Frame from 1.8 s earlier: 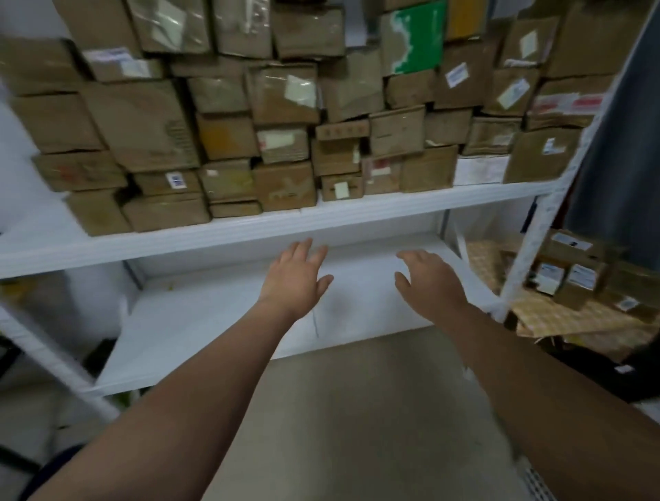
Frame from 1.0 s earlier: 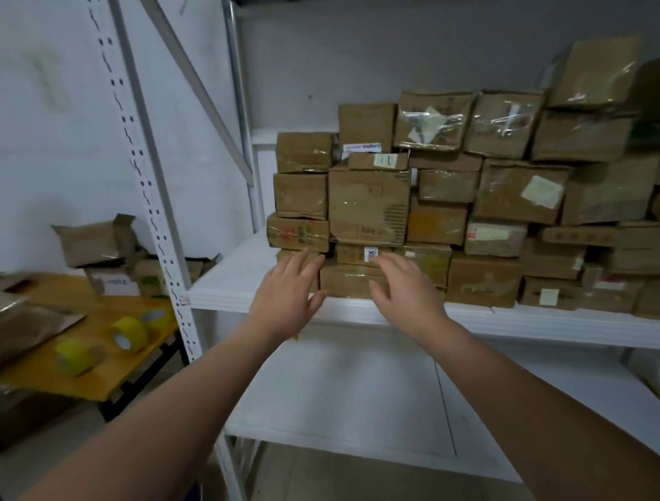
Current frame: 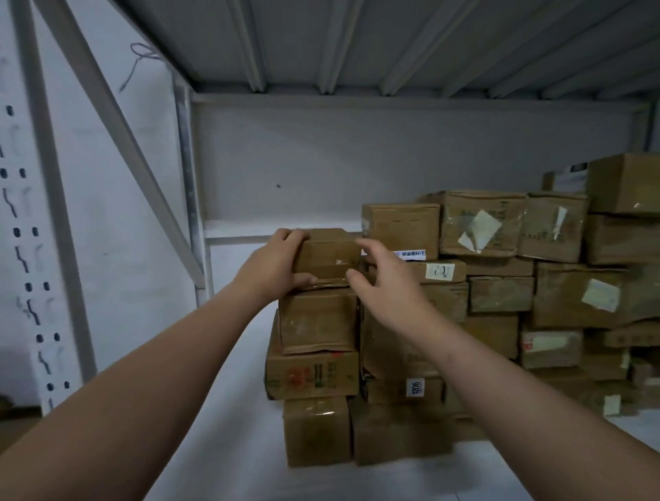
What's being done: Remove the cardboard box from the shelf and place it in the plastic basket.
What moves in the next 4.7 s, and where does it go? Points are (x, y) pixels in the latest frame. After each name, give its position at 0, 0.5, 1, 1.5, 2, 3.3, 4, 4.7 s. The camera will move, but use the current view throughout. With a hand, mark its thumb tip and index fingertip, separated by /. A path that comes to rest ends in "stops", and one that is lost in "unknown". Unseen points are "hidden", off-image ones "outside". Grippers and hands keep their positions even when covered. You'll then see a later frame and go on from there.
small taped cardboard box with 15H label: (326, 256) (284, 211) (231, 208) (253, 223) (251, 230) outside outside outside
left hand: (319, 278)/(307, 231) (280, 256)/(266, 224) (249, 233)/(212, 197) (224, 243)/(212, 221) (217, 250)/(212, 225) outside outside outside
right hand: (346, 267)/(353, 231) (290, 220)/(319, 222) (238, 293)/(239, 220) (295, 254)/(293, 219) (299, 262)/(296, 231) outside outside unknown

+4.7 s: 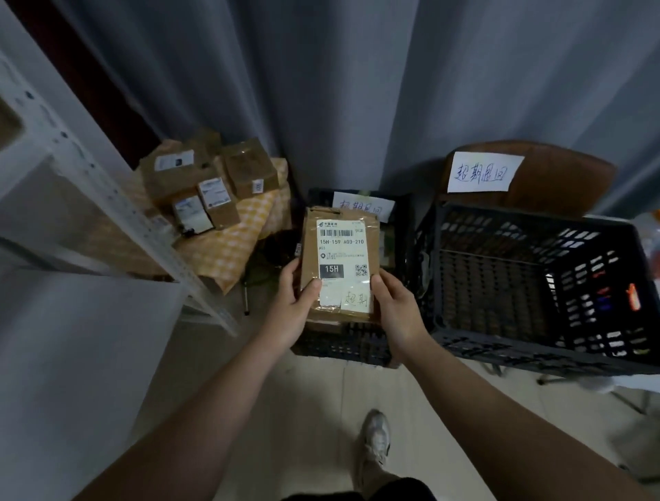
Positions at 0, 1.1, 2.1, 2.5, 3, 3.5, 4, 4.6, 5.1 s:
small taped cardboard box with 15H label: (341, 263) (365, 286) (364, 283) (364, 293) (364, 293) hidden hidden hidden hidden
left hand: (317, 280)/(300, 256) (344, 295)/(348, 288) (335, 289)/(337, 271) (322, 257)/(316, 236) (188, 210)/(147, 158) unknown
right hand: (374, 276)/(370, 265) (373, 292)/(384, 283) (365, 291)/(367, 282) (360, 251)/(358, 242) (243, 172)/(232, 159) unknown

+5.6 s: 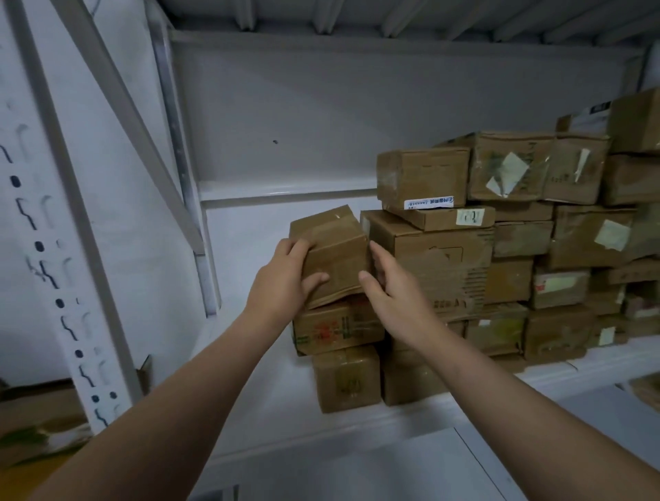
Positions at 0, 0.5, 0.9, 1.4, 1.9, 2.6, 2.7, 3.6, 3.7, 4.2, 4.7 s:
cardboard box with blue 4-3-5 marking: (330, 255) (314, 218) (275, 219) (306, 212) (322, 242) (282, 266) (250, 278) (212, 385) (208, 379) (203, 359) (202, 380)
left hand: (328, 267)/(314, 234) (282, 256)/(275, 236) (314, 264)/(255, 218) (268, 244)/(251, 220) (266, 263)/(268, 245) (255, 288)/(246, 244) (221, 305)/(212, 249) (210, 412)/(205, 370) (210, 416)/(214, 373) (222, 391)/(215, 352) (286, 330)/(266, 302)
right hand: (359, 269)/(362, 236) (343, 245)/(358, 216) (328, 251)/(320, 216) (335, 258)/(368, 211) (349, 274)/(359, 236) (319, 297)/(329, 237) (290, 318)/(307, 246) (239, 394)/(240, 360) (236, 391)/(238, 362) (265, 365)/(256, 349) (336, 335)/(329, 321)

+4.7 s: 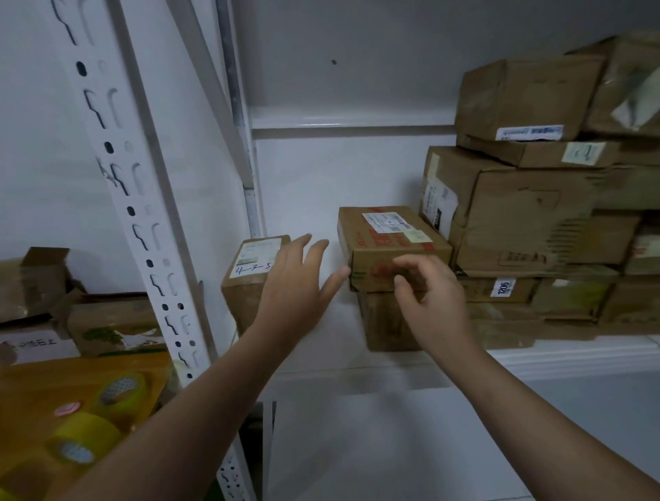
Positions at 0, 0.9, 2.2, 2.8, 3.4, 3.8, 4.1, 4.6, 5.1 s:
flat cardboard box with red print: (392, 245) (378, 150) (401, 188) (402, 255) (369, 208) (400, 245) (537, 327) outside hidden
left hand: (344, 264)/(322, 235) (298, 199)/(291, 178) (312, 243)/(300, 219) (324, 222)/(326, 183) (284, 235)/(288, 219) (312, 269)/(312, 251) (431, 344)/(425, 325) outside unknown
right hand: (398, 276)/(391, 260) (438, 219)/(460, 168) (426, 247)/(493, 210) (451, 235)/(436, 155) (470, 237)/(484, 195) (505, 266)/(521, 241) outside unknown

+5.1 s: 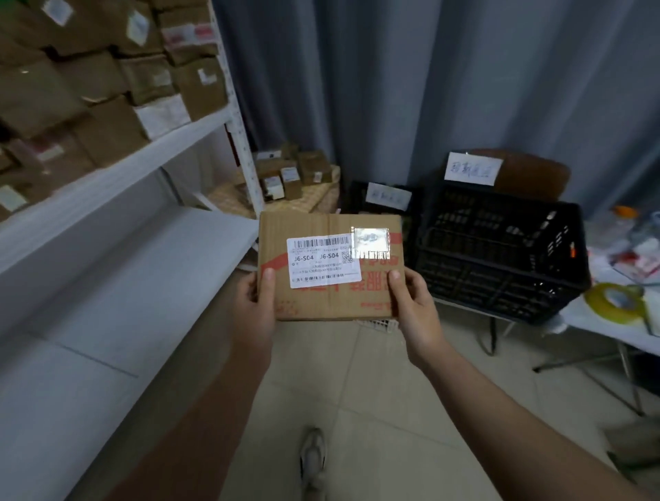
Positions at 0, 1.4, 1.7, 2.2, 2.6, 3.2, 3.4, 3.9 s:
flat cardboard box with red print: (330, 265) (385, 184) (379, 193) (371, 205) (364, 210) stops
left hand: (267, 269)/(271, 269) (367, 187)/(360, 182) (375, 193)/(362, 199) (362, 212)/(354, 204) (357, 226)/(364, 213) (366, 221)/(367, 212) (367, 212)/(366, 204) (353, 165)/(343, 158)
right hand: (392, 269)/(390, 266) (396, 188)/(415, 191) (377, 205)/(394, 210) (376, 213)/(383, 216) (372, 222)/(377, 216) (374, 219)/(380, 215) (380, 212)/(382, 206) (379, 160)/(376, 155)

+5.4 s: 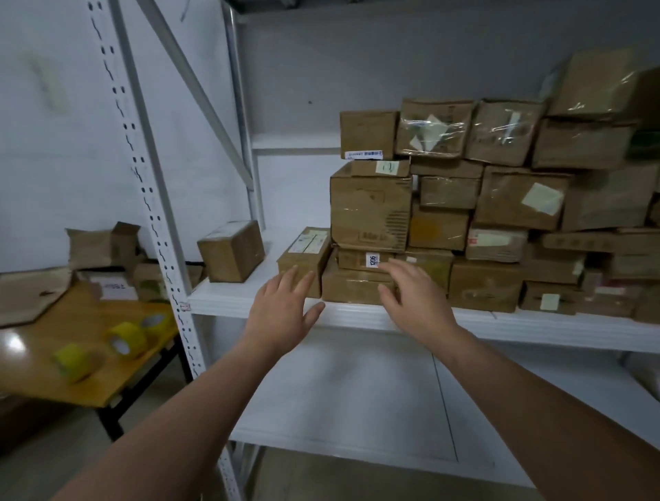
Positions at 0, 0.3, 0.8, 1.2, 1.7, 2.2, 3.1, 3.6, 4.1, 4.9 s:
long cardboard box with red 4-1-22 marking: (305, 258) (305, 258) (301, 252) (262, 263) (251, 268) (255, 283) (358, 343) outside outside outside
left hand: (323, 298)/(310, 265) (310, 287)/(294, 262) (318, 267)/(298, 248) (262, 288)/(251, 270) (231, 281)/(235, 264) (233, 291)/(242, 273) (333, 356)/(343, 332) outside outside outside
right hand: (381, 282)/(377, 259) (348, 292)/(347, 277) (329, 281)/(330, 268) (272, 263)/(286, 270) (257, 292)/(284, 271) (265, 308)/(283, 272) (358, 377)/(388, 348) outside outside outside

